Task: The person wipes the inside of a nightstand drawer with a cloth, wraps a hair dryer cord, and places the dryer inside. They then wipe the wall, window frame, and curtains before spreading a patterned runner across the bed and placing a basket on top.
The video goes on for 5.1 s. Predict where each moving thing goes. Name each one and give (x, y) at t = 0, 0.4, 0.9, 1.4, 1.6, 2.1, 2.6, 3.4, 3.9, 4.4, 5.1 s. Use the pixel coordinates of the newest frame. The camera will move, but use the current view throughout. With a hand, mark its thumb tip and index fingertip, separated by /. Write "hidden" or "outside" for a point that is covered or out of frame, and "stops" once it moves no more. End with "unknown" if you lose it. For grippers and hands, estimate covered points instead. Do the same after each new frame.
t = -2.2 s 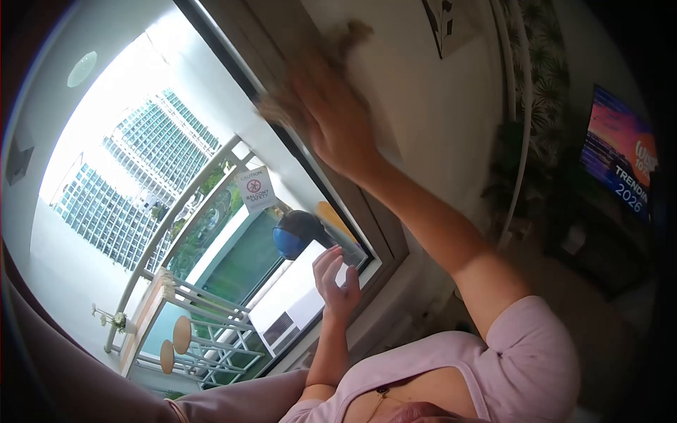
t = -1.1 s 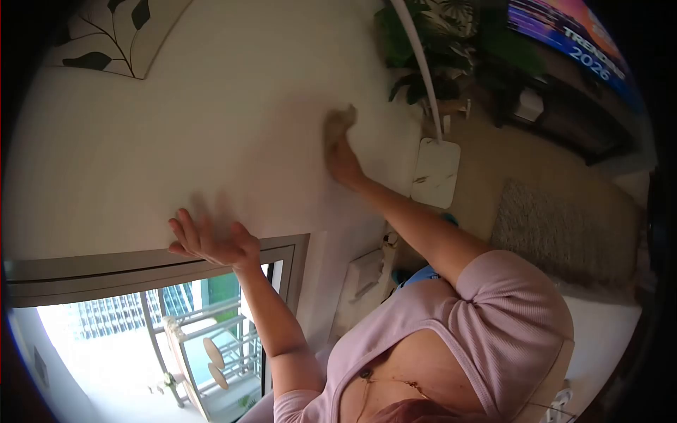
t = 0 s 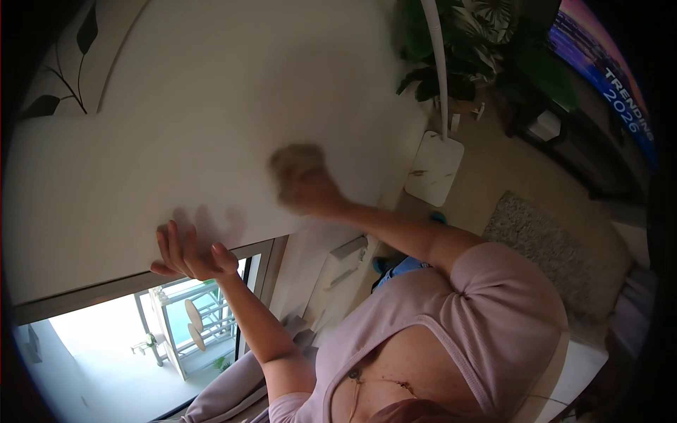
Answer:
beige cleaning cloth: (294, 167) (283, 143) (350, 60) (377, 112) (329, 220) (334, 264) (396, 288) (550, 231) (587, 238) (609, 162) (607, 183)
left hand: (213, 245)/(192, 225) (213, 243)/(195, 222) (213, 233)/(201, 220) (214, 233)/(200, 215) (212, 237)/(200, 220) (199, 250)/(201, 233) (200, 253)/(202, 242) (219, 228)/(207, 217) (555, 213)/(553, 207) (612, 155)/(611, 150) (615, 188)/(611, 191)
right hand: (290, 194)/(284, 184) (272, 197)/(262, 173) (316, 69)/(326, 47) (362, 115)/(374, 109) (323, 203)/(328, 201) (319, 263)/(320, 255) (397, 283)/(396, 272) (554, 229)/(551, 217) (598, 238)/(598, 228) (626, 190)/(628, 188) (620, 223)/(618, 227)

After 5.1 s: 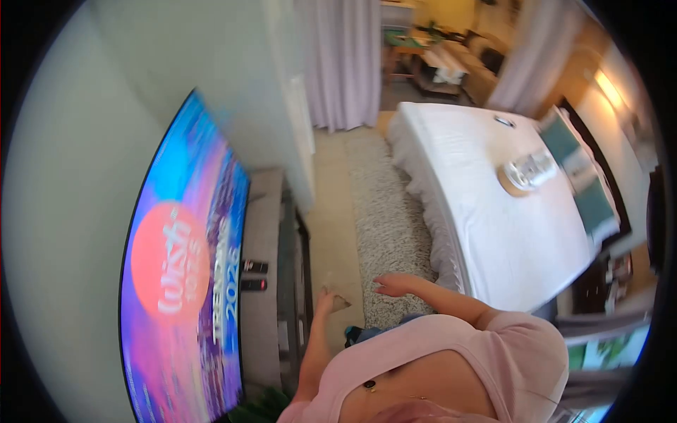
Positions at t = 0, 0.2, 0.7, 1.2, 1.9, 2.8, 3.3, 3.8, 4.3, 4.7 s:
beige cleaning cloth: (335, 301) (374, 265) (402, 209) (421, 186) (426, 180) (356, 309) (348, 327) (382, 315) (484, 265) (507, 200)
green leaf-patterned runner: outside outside outside outside outside hidden hidden outside (559, 179) (468, 89)
left hand: (332, 288)/(334, 285) (358, 251)/(367, 249) (397, 199)/(396, 192) (404, 171)/(403, 164) (418, 156)/(419, 155) unknown
right hand: (378, 290)/(377, 280) (392, 257)/(389, 240) (428, 197)/(422, 198) (446, 163)/(443, 169) (433, 162)/(432, 167) (344, 302)/(345, 297) (338, 316)/(339, 310) (383, 287)/(383, 290) (500, 236)/(487, 185) (517, 161)/(512, 166)

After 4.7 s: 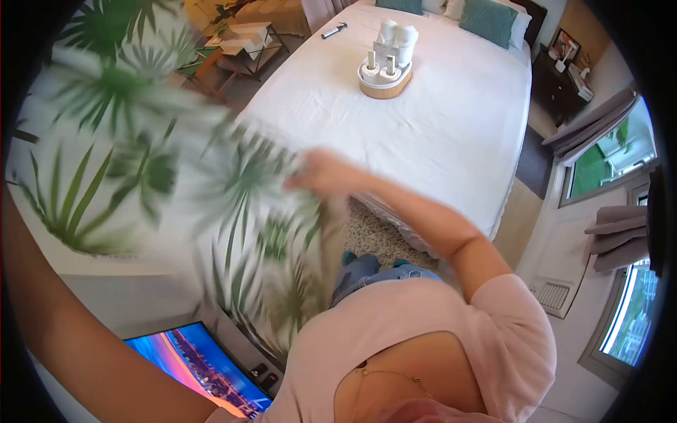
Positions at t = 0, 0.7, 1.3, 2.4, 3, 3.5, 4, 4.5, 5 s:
beige cleaning cloth: (334, 222) (450, 118) hidden (388, 136) (332, 166) stops
green leaf-patterned runner: (180, 169) (288, 42) outside (331, 98) (328, 95) (330, 101) (329, 94) (316, 86) (320, 78)
basket with towels and toilet rolls: (385, 72) (385, 72) (385, 72) (385, 72) (385, 72) (389, 63) (409, 50) stops
right hand: (290, 186)/(297, 188) (415, 69)/(414, 64) unknown

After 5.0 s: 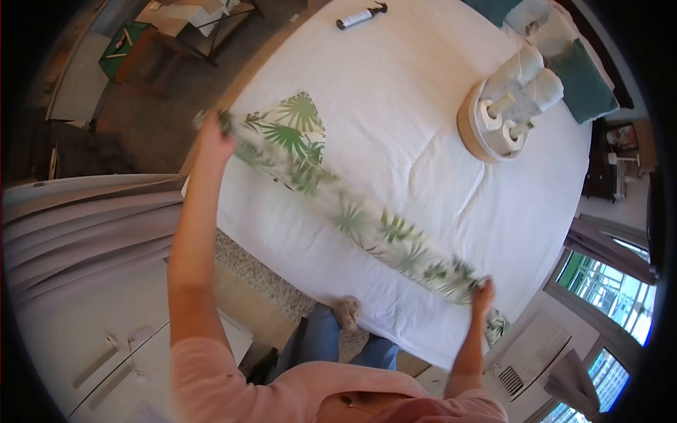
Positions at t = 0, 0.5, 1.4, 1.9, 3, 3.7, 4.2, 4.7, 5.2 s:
green leaf-patterned runner: (354, 217) (360, 196) (369, 160) (362, 129) (449, 242) (471, 244) (463, 241) (483, 256) (463, 240)

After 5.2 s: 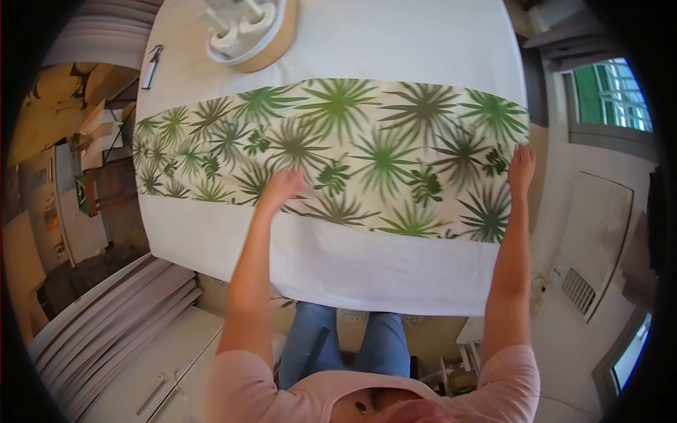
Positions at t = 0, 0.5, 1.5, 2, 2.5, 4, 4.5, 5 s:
beige cleaning cloth: (279, 297) (279, 297) (279, 297) (279, 297) (274, 317) (224, 288) (228, 276) (265, 167)
green leaf-patterned runner: (338, 153) (321, 155) (284, 141) (256, 150) (256, 150) (262, 146) (253, 149) (251, 146)
left hand: (304, 169)/(301, 182) (243, 93)/(242, 91) (256, 216)/(240, 203) (207, 225)/(195, 216) (227, 290)/(226, 282) (138, 125)/(139, 119) (137, 174)/(133, 171) (162, 253)/(154, 245)
right hand: (518, 151)/(521, 146) (439, 80)/(438, 78) (458, 222)/(475, 233) (338, 249)/(351, 236) (264, 320)/(260, 312) (208, 270)/(213, 264) (210, 260)/(214, 254) (230, 131)/(243, 133)

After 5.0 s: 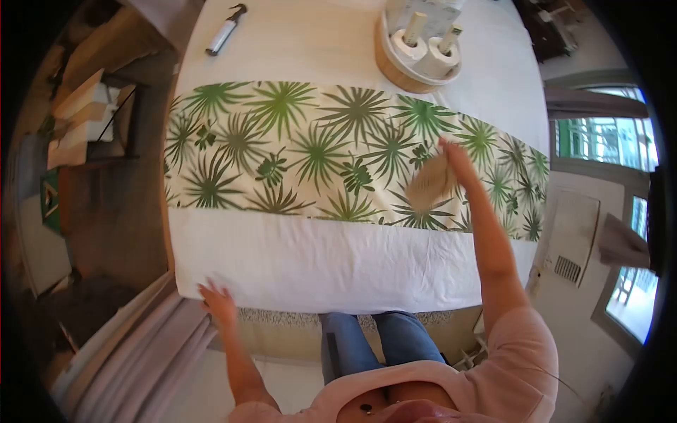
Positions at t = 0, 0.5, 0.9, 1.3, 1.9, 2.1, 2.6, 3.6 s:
beige cleaning cloth: (431, 183) (405, 92) (443, 150) (413, 228) (403, 222) (395, 220) (406, 265) (301, 372)
basket with towels and toilet rolls: (420, 51) (419, 46) (452, 94) (444, 165) (433, 163) stops
left hand: (225, 290)/(208, 280) (302, 398)/(298, 395) (304, 378)/(300, 373) (292, 377)/(290, 372) (300, 383)/(294, 375) (306, 384)/(298, 375) (316, 397)/(307, 389) (268, 407)/(263, 398)
right hand: (442, 144)/(437, 148) (424, 74)/(413, 74) (466, 135)/(457, 135) (443, 213)/(436, 208) (425, 209)/(424, 201) (420, 208)/(419, 201) (409, 255)/(407, 245) (294, 371)/(294, 363)

